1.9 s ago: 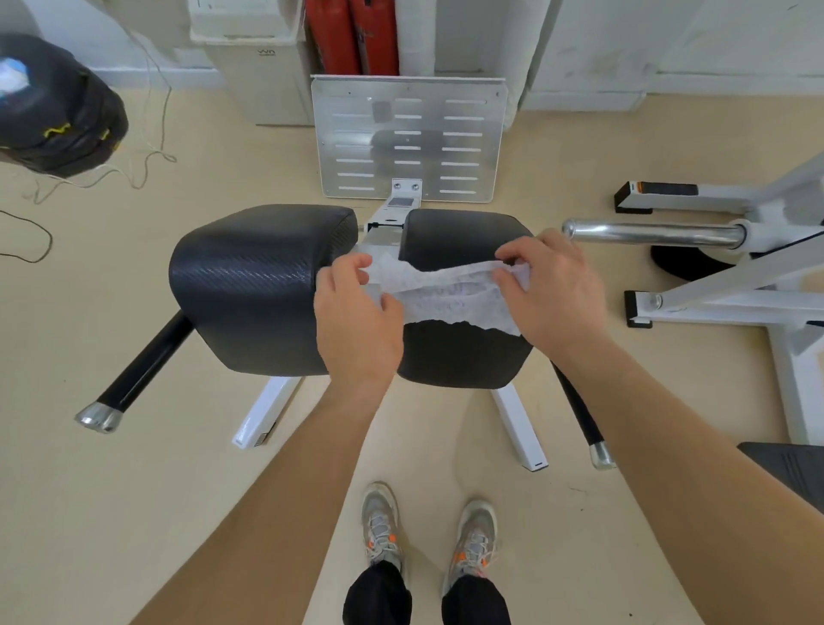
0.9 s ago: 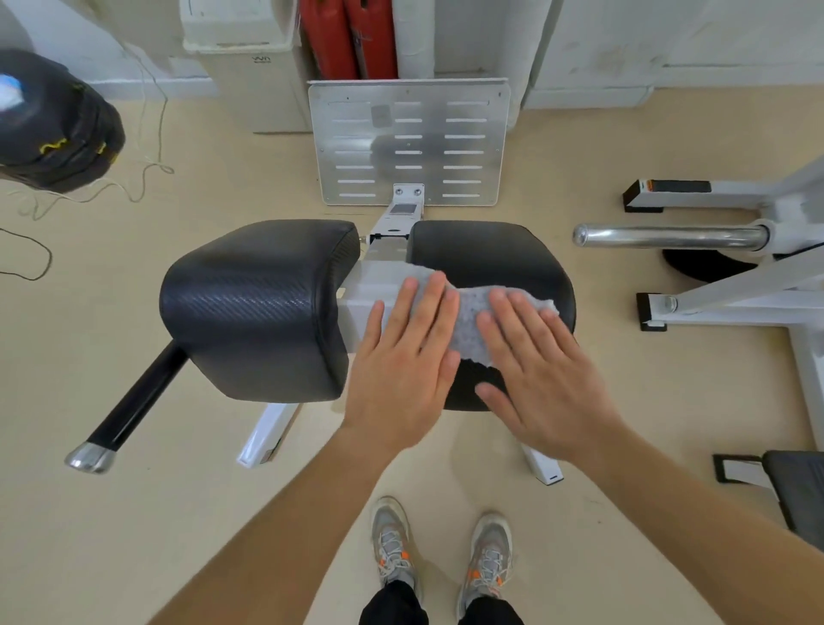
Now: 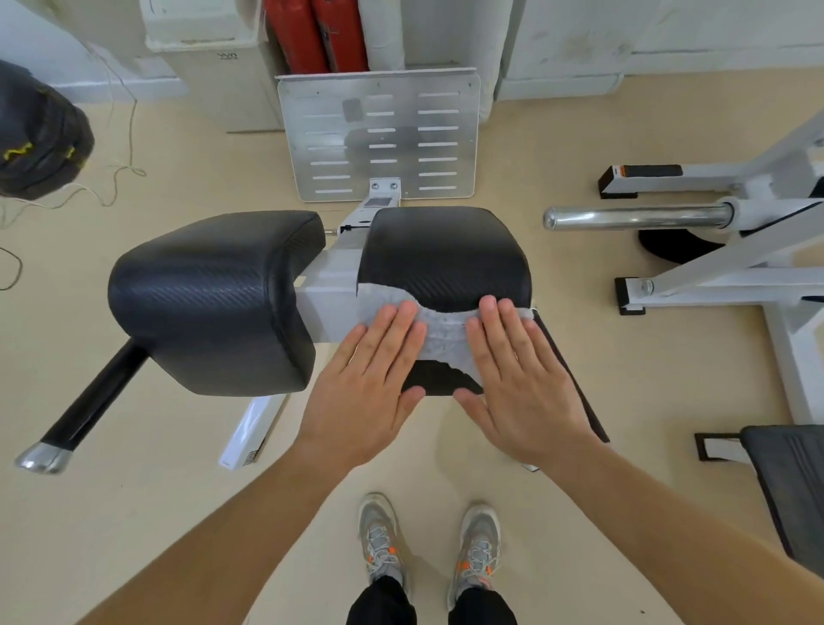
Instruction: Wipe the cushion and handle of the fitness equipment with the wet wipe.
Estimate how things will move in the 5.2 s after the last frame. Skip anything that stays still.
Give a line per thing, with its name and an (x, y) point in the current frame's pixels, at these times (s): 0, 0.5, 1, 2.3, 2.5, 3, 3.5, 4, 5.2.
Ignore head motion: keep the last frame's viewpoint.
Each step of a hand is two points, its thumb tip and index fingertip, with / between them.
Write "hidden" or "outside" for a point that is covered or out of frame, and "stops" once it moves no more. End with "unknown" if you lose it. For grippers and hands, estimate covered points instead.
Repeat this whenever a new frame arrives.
white wet wipe: (445, 335) (438, 341) (443, 341) (411, 337) (405, 323) (418, 368) (443, 364) (433, 391) (492, 372)
left hand: (421, 383)/(412, 320) (417, 384)/(409, 327) (417, 344)/(396, 301) (384, 341)/(332, 305) (384, 327)/(337, 285) (398, 366)/(358, 340) (413, 377)/(389, 349) (394, 391)/(392, 387) (425, 414)/(437, 407)
right hand: (458, 387)/(480, 317) (446, 371)/(477, 312) (460, 353)/(491, 314) (433, 342)/(452, 300) (432, 327)/(456, 279) (442, 372)/(460, 339) (468, 370)/(480, 335) (472, 388)/(465, 384) (511, 377)/(504, 371)

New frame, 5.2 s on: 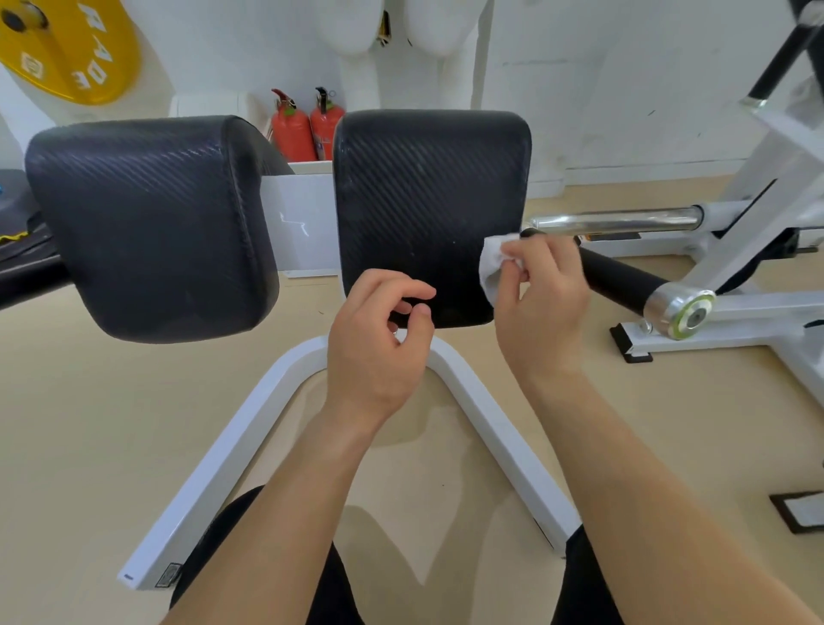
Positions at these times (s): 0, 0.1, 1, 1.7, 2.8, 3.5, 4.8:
white wet wipe: (497, 263) (485, 303) (429, 294) (390, 280) (458, 310) (583, 275) (628, 281)
left hand: (417, 304)/(432, 293) (416, 309)/(431, 298) (350, 284)/(369, 276) (314, 272)/(334, 268) (342, 281)/(361, 276) (576, 259)/(586, 233) (628, 291)/(641, 275)
right hand: (522, 261)/(512, 260) (510, 313)/(501, 310) (435, 307)/(420, 300) (400, 279)/(392, 277) (460, 332)/(447, 320) (605, 259)/(595, 251) (681, 269)/(638, 254)

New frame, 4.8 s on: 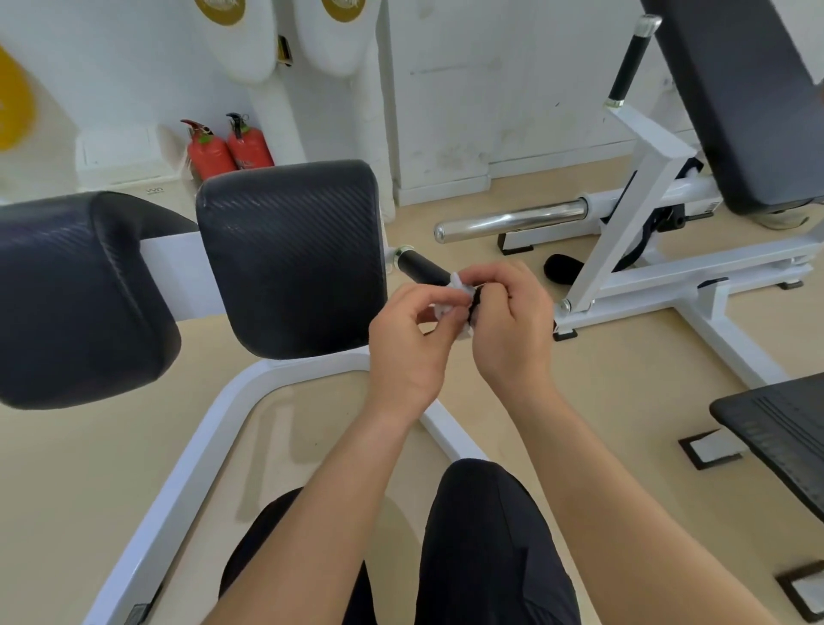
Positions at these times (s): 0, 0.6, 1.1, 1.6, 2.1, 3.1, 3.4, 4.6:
white wet wipe: (458, 302) (436, 285) (446, 277) (437, 270) (419, 263) (404, 255) (402, 253) (433, 253)
left hand: (461, 309)/(468, 295) (433, 276)/(442, 276) (434, 282)/(444, 268) (430, 274)/(433, 259) (433, 290)/(426, 258) (417, 263)/(413, 245) (396, 255)/(416, 235) (418, 178)/(450, 251)
right hand: (495, 288)/(460, 280) (502, 288)/(470, 272) (498, 290)/(472, 263) (443, 273)/(432, 268) (424, 256)/(419, 255) (411, 245)/(400, 246) (413, 243)/(402, 248) (453, 270)/(444, 263)

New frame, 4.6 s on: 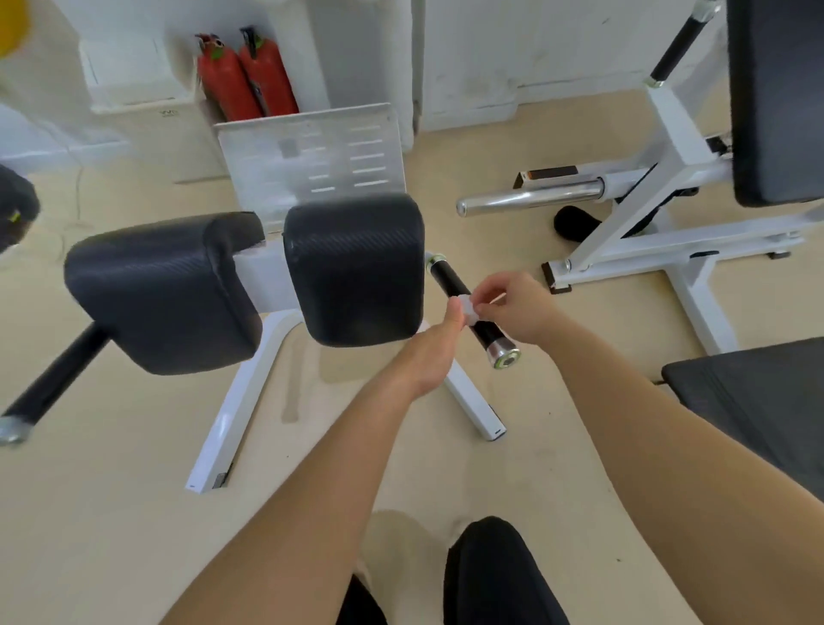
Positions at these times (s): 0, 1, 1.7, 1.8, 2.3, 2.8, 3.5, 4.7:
white wet wipe: (467, 308) (482, 318) (454, 281) (473, 308) (444, 267) (491, 321) (497, 329) (472, 289)
left hand: (467, 286)/(479, 305) (467, 339)/(451, 329) (452, 308)/(455, 301) (463, 316)/(471, 306) (465, 334)/(468, 321) (491, 327)/(483, 315) (486, 314)/(485, 318) (491, 281)/(479, 295)
right hand: (479, 310)/(473, 307) (488, 321)/(477, 323) (464, 279)/(461, 277) (485, 306)/(485, 304) (458, 266)/(460, 265) (503, 324)/(500, 324) (493, 280)/(483, 283) (479, 274)/(470, 278)

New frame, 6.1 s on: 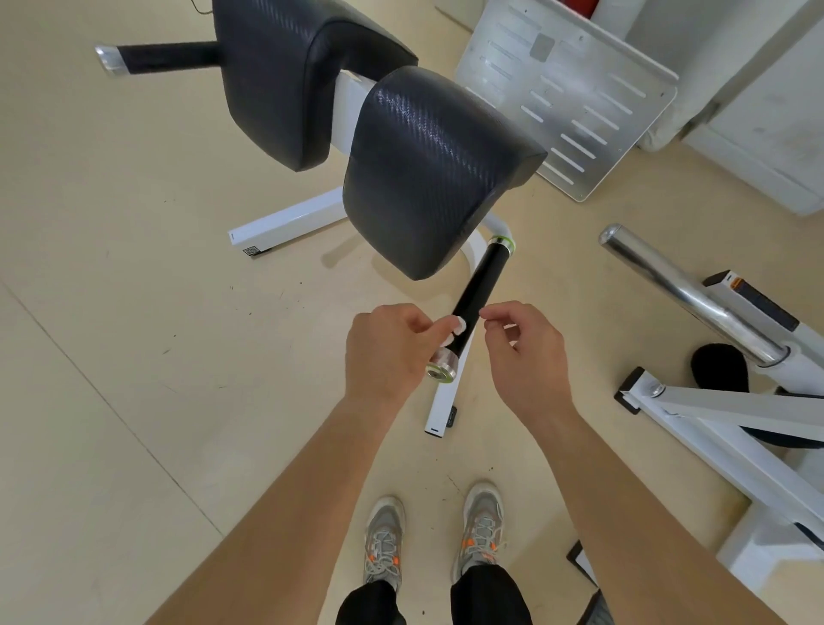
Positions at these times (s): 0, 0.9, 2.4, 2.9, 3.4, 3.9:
white wet wipe: (455, 329) (195, 286) (371, 68) (368, 57) (362, 68) (346, 91)
left hand: (459, 310)/(436, 341) (186, 301)/(168, 269) (341, 108)/(352, 86) (258, 81)/(289, 76) (241, 75)/(260, 68) (235, 88)/(247, 80)
right hand: (498, 322)/(481, 313) (238, 257)/(197, 246) (351, 89)/(364, 81) (334, 100)/(362, 63) (319, 125)/(347, 72) (319, 138)/(348, 105)

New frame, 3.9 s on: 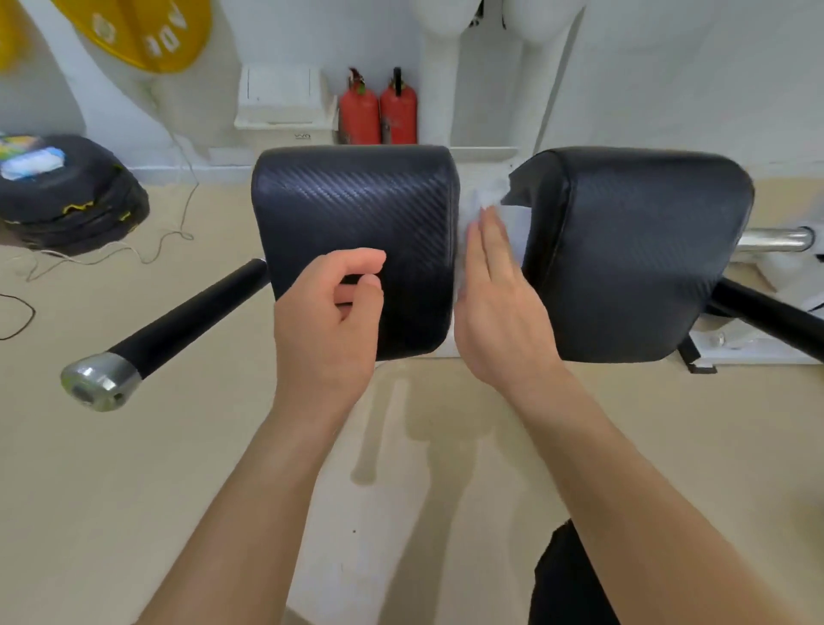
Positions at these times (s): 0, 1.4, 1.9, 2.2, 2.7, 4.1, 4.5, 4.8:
white wet wipe: (487, 209) (496, 231) (501, 273) (509, 208) (486, 268) (486, 240) (527, 298) hidden
left hand: (365, 277)/(384, 256) (362, 321)/(385, 307) (353, 314)/(378, 306) (357, 328)/(380, 314) (359, 325)/(383, 317) (375, 288)/(392, 269) (481, 220)/(504, 207) outside/(443, 5)
right hand: (478, 278)/(476, 229) (457, 297)/(490, 246) (450, 336)/(486, 286) (464, 270)/(501, 223) (447, 330)/(469, 274) (448, 305)/(468, 257) (548, 182)/(501, 225) unknown

